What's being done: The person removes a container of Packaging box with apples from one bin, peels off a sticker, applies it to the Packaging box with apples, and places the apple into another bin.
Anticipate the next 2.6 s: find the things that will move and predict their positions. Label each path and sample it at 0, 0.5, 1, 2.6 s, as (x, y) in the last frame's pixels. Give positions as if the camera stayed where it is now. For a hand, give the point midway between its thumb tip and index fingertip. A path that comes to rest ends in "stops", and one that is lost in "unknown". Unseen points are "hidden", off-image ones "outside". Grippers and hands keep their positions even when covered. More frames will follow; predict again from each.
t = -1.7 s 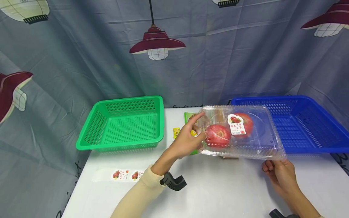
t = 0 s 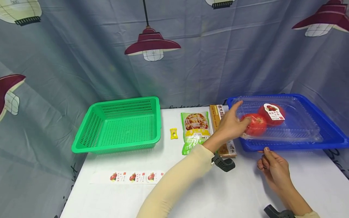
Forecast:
left hand: (251, 109) (257, 108) (261, 113) unknown

